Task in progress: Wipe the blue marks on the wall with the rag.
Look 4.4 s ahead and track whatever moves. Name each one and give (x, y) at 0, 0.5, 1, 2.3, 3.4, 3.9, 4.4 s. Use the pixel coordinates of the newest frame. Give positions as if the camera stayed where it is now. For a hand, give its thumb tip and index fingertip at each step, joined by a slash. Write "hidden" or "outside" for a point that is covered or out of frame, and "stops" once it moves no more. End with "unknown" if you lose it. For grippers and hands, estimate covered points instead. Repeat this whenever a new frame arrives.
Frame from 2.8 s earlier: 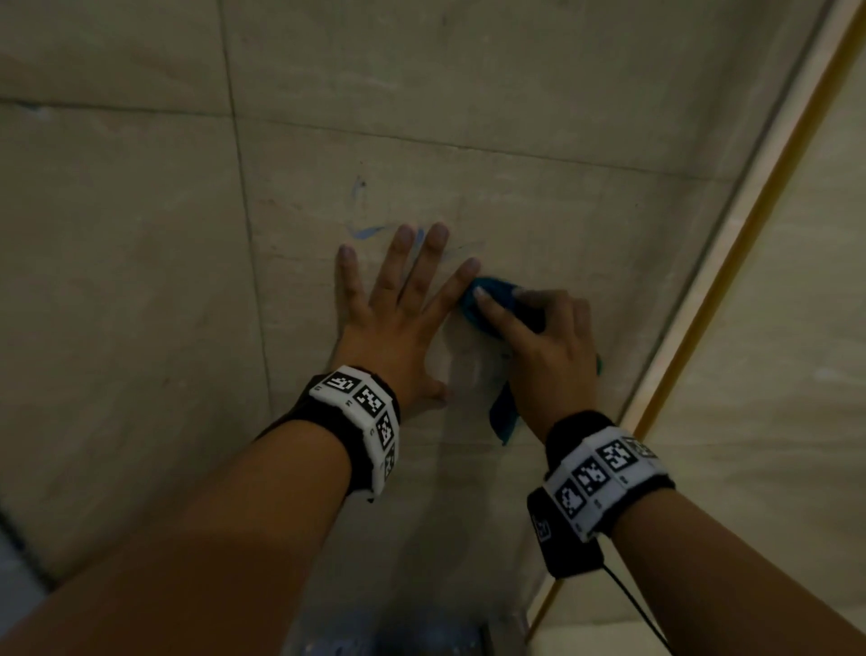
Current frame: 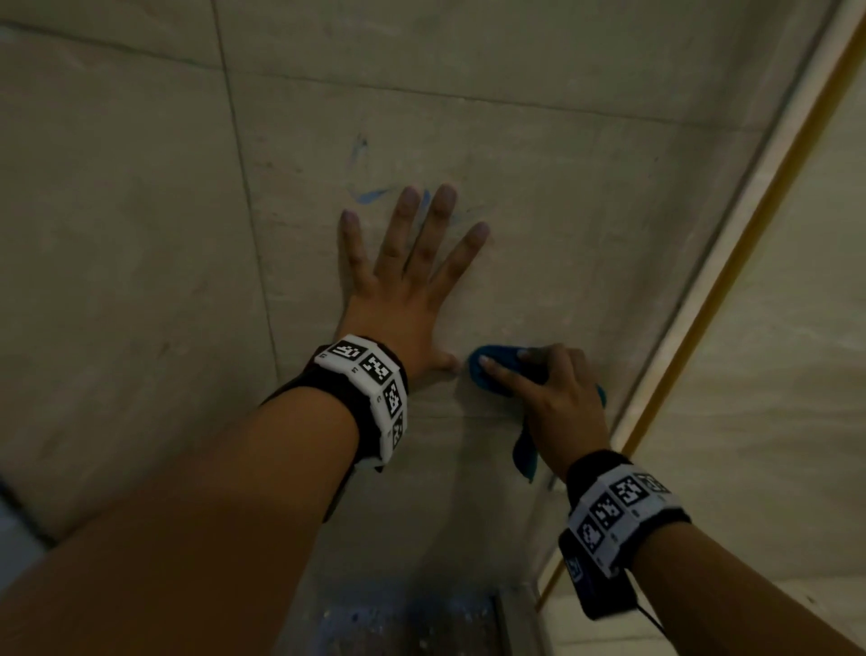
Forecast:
blue rag: (511, 372) (498, 359) (516, 361) (499, 397) (488, 387) (518, 448) (527, 408)
left hand: (469, 363)/(471, 213) (475, 357)/(470, 212) (480, 368)/(482, 215) (451, 413)/(466, 277) (454, 398)/(468, 278) (439, 415)/(471, 281) (504, 401)/(479, 357)
right hand: (518, 392)/(493, 349) (500, 376)/(476, 336) (523, 373)/(500, 319) (499, 361)/(514, 372) (499, 432)/(464, 371) (535, 461)/(505, 417) (542, 361)/(546, 348)

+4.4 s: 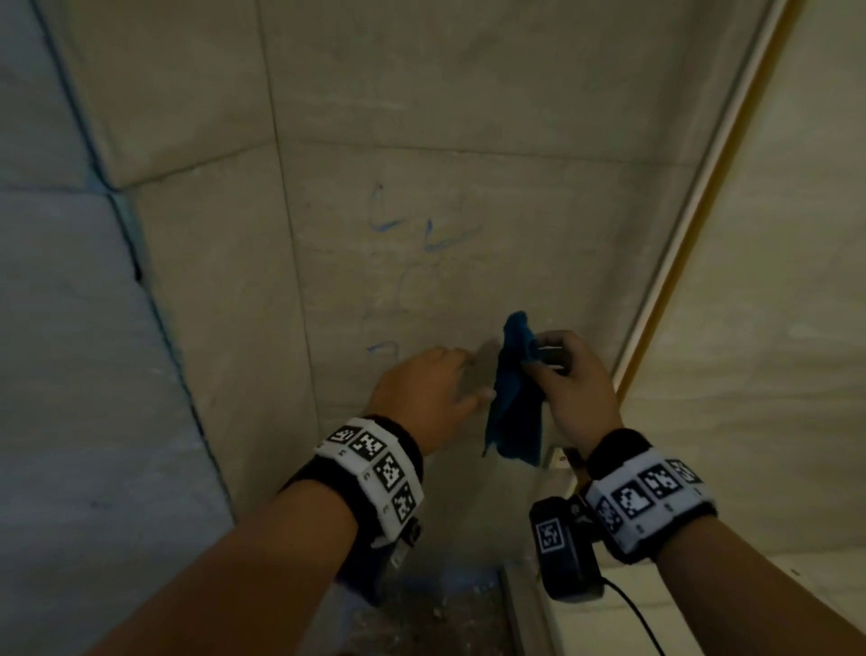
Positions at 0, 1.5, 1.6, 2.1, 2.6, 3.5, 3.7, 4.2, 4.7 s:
blue rag: (514, 392) (496, 341) (490, 356) (463, 256) (441, 182) (446, 181) (466, 215) (394, 171) (344, 156)
left hand: (494, 386)/(475, 352) (502, 344)/(499, 288) (491, 329)/(491, 281) (453, 284)/(474, 227) (435, 239)/(465, 185) (439, 243)/(469, 181) (451, 268)/(487, 216) (390, 271)/(414, 172) (364, 257)/(355, 147)
right hand: (527, 354)/(528, 344) (507, 316)/(509, 315) (508, 306)/(504, 310) (526, 204)/(557, 119) (522, 204)/(559, 127) stops

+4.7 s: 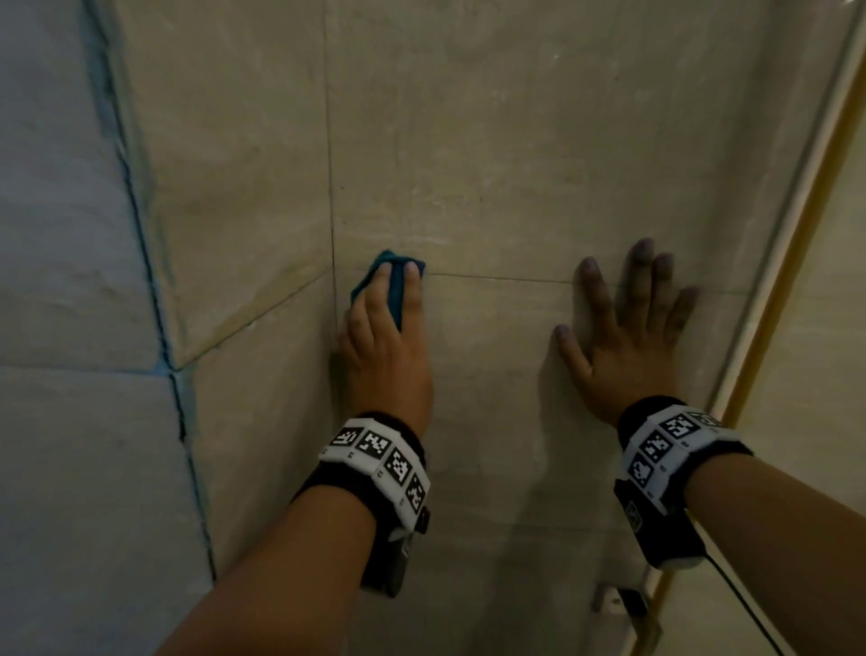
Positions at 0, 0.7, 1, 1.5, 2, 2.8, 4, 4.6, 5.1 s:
blue rag: (391, 279) (409, 292) (451, 345) (432, 359) (440, 387) (405, 386) (414, 418) (414, 421) (457, 409)
left hand: (402, 367)/(401, 273) (411, 371)/(427, 292) (427, 405)/(467, 347) (418, 422)/(451, 360) (419, 451)/(451, 383) (418, 450)/(409, 380) (417, 473)/(434, 411) (412, 479)/(432, 416) (460, 469)/(481, 412)
right hand: (560, 324)/(594, 257) (560, 324)/(593, 256) (559, 324)/(595, 257) (503, 409)/(543, 322) (500, 408)/(542, 323) (500, 406)/(541, 321) (503, 484)/(531, 396) (499, 506)/(529, 397) (499, 505)/(530, 397)

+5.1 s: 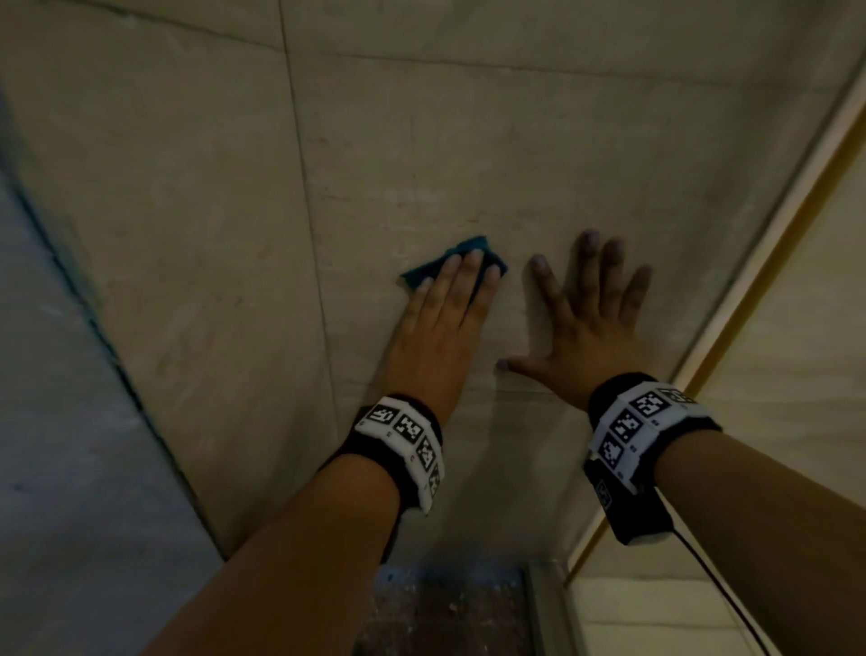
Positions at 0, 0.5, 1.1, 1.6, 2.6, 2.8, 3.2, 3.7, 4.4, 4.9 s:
blue rag: (456, 264) (454, 312) (443, 331) (438, 322) (514, 432) (540, 416) (621, 254) hidden hidden hidden
left hand: (459, 331)/(484, 267) (434, 363)/(477, 313) (417, 395)/(466, 331) (413, 403)/(464, 322) (510, 368)/(499, 368) (530, 346)/(508, 356) (607, 182)/(576, 211) unknown
right hand: (499, 371)/(540, 250) (501, 371)/(541, 253) (501, 374)/(540, 251) (501, 373)/(540, 251) (563, 353)/(553, 261) (583, 345)/(556, 284) (648, 239)/(611, 166) unknown

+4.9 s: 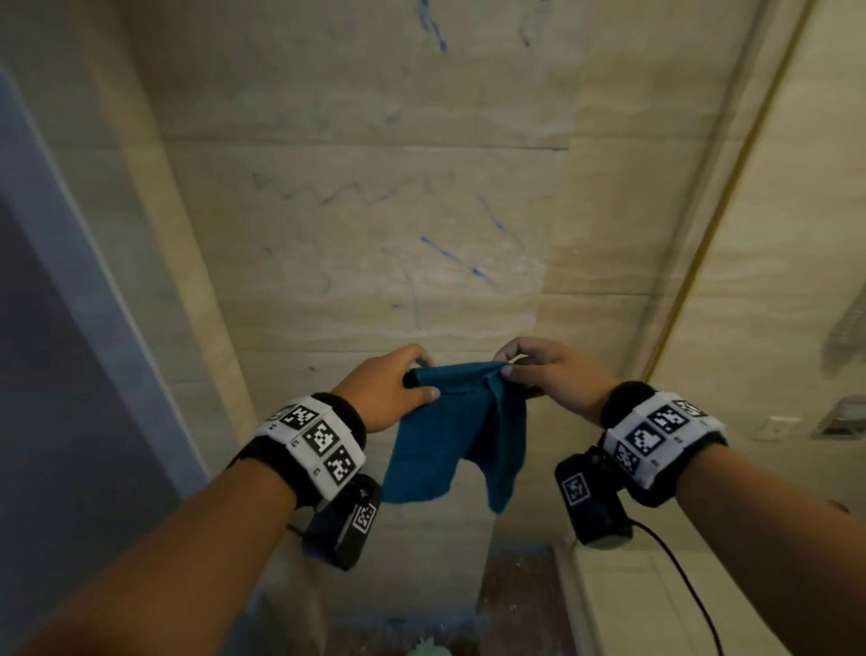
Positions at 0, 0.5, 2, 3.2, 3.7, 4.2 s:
blue rag: (460, 426) (382, 349) outside outside outside outside
left hand: (438, 386)/(431, 370) (386, 335)/(394, 300) outside outside outside outside
right hand: (498, 368)/(496, 371) (418, 260)/(408, 256) outside outside outside outside

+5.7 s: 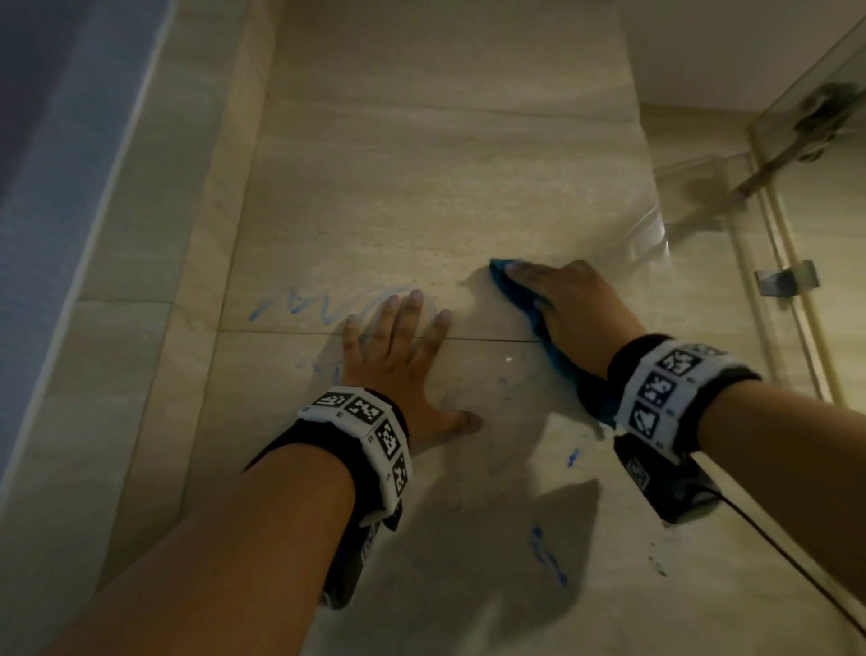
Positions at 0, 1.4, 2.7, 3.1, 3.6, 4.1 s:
blue rag: (537, 325) (553, 349) (613, 359) (582, 350) (555, 345) (548, 381)
left hand: (481, 414)/(443, 305) (547, 417)/(482, 318) stops
right hand: (537, 288)/(510, 257) (572, 342)/(536, 295) (633, 356)/(604, 309) (595, 340)/(564, 295) (566, 327)/(537, 288) (555, 366)/(518, 330)

